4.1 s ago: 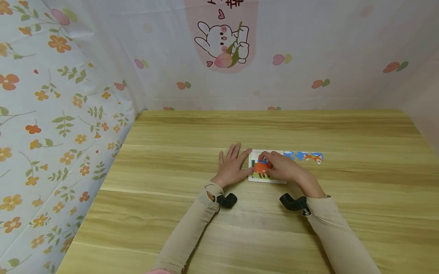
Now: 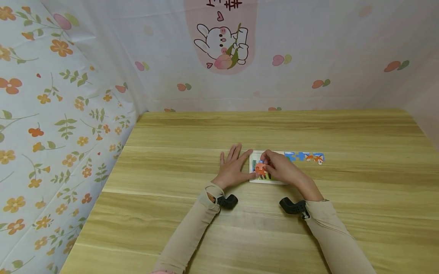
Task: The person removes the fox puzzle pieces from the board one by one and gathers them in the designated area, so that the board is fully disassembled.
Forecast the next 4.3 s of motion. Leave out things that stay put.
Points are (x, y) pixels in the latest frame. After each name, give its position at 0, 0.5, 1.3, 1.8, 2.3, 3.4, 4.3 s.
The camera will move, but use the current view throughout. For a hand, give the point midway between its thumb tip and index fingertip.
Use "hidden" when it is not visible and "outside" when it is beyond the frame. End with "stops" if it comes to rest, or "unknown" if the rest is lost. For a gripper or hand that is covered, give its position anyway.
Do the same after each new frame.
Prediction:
puzzle piece with green tree and fox tail: (258, 165) (259, 165) (284, 153) (293, 160) (292, 167) stops
right hand: (266, 163) (266, 163) (292, 153) (302, 161) (302, 167) stops

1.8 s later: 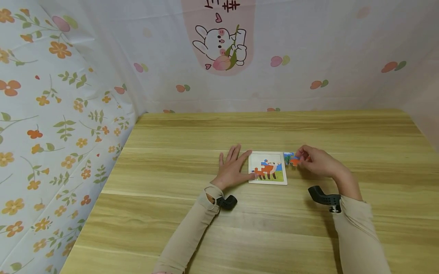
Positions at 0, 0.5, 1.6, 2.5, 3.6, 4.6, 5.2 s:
right hand: (301, 161) (300, 167) (302, 170) (301, 170) (302, 170) (283, 166) (275, 166)

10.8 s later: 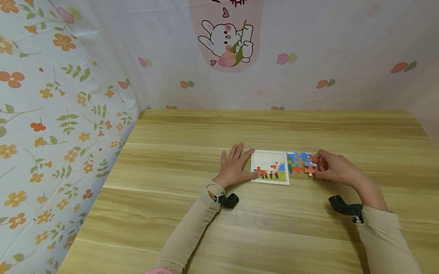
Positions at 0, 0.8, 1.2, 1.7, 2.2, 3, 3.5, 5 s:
right hand: (318, 170) (317, 172) (316, 172) (316, 172) (317, 170) (291, 170) (285, 170) (285, 169)

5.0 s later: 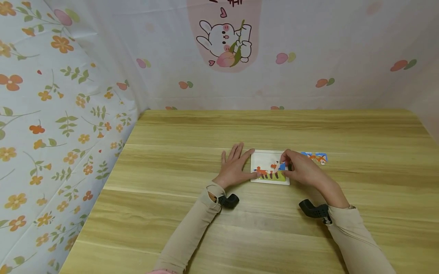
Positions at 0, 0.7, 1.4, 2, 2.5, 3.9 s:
puzzle piece with white fox chest and blue edge: (279, 167) (279, 166) (284, 164) (316, 156) (320, 159) (325, 170)
right hand: (285, 169) (286, 169) (291, 166) (312, 160) (327, 161) (331, 172)

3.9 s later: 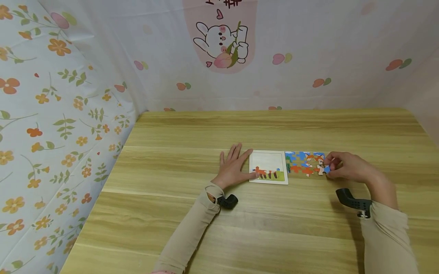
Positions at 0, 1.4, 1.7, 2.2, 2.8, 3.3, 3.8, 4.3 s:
right hand: (329, 171) (325, 166) (304, 166) (267, 174) stops

